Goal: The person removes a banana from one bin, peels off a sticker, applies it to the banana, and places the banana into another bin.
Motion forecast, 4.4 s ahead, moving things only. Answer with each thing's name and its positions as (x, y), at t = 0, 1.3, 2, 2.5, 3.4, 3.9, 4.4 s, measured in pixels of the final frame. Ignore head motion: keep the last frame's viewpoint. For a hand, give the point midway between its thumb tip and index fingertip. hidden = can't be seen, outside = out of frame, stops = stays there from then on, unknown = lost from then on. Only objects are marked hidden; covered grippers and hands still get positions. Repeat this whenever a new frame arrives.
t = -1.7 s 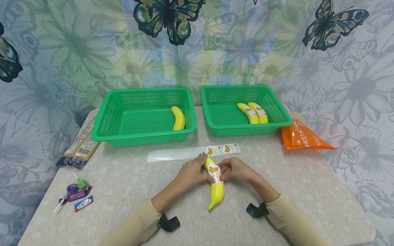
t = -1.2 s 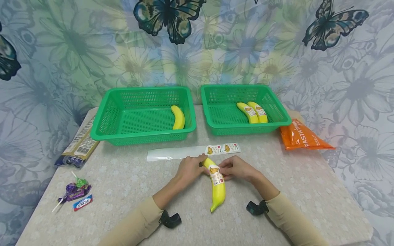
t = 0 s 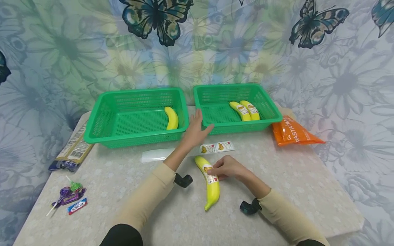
yellow banana: (212, 182) (232, 115) (227, 106) (231, 113) stops
left hand: (202, 118) (204, 114) (204, 114) (203, 114) (203, 114) (204, 117) (129, 120)
right hand: (204, 173) (223, 108) (221, 101) (226, 110) stops

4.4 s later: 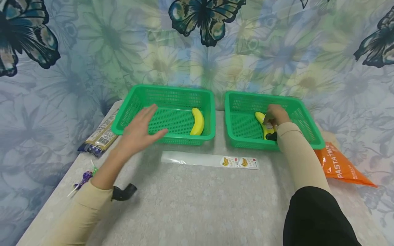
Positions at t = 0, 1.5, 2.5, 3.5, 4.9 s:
yellow banana: (198, 122) (197, 121) (195, 122) (207, 113) (232, 202)
left hand: (159, 119) (123, 117) stops
right hand: (260, 122) (187, 111) (188, 116) (202, 104) (223, 186)

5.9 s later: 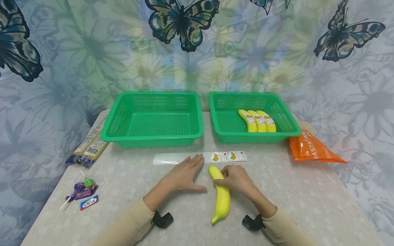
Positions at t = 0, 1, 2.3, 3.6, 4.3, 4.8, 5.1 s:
white sticker with banana picture: (219, 157) (217, 157) (219, 157) (224, 184) stops
right hand: (212, 179) (214, 161) (216, 155) (223, 178) stops

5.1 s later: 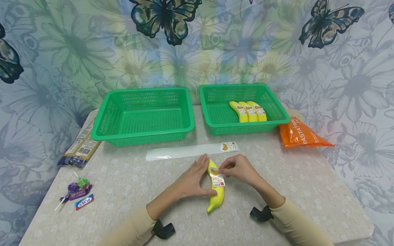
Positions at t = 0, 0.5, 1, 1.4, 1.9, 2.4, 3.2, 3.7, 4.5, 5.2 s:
yellow banana: (217, 184) (217, 185) (217, 185) (217, 185) (217, 185) (217, 185) (218, 186) (218, 186) (221, 193) (241, 104)
white sticker with banana picture: (217, 177) (217, 177) (217, 177) (217, 178) (216, 177) (216, 178) (217, 178) (217, 178) (219, 186) (237, 98)
left hand: (207, 175) (208, 172) (207, 170) (207, 171) (208, 169) (208, 167) (206, 165) (205, 139) (212, 113) (211, 114)
right hand: (215, 171) (215, 171) (214, 171) (214, 175) (215, 178) (215, 178) (215, 172) (211, 175) (212, 183) (231, 98)

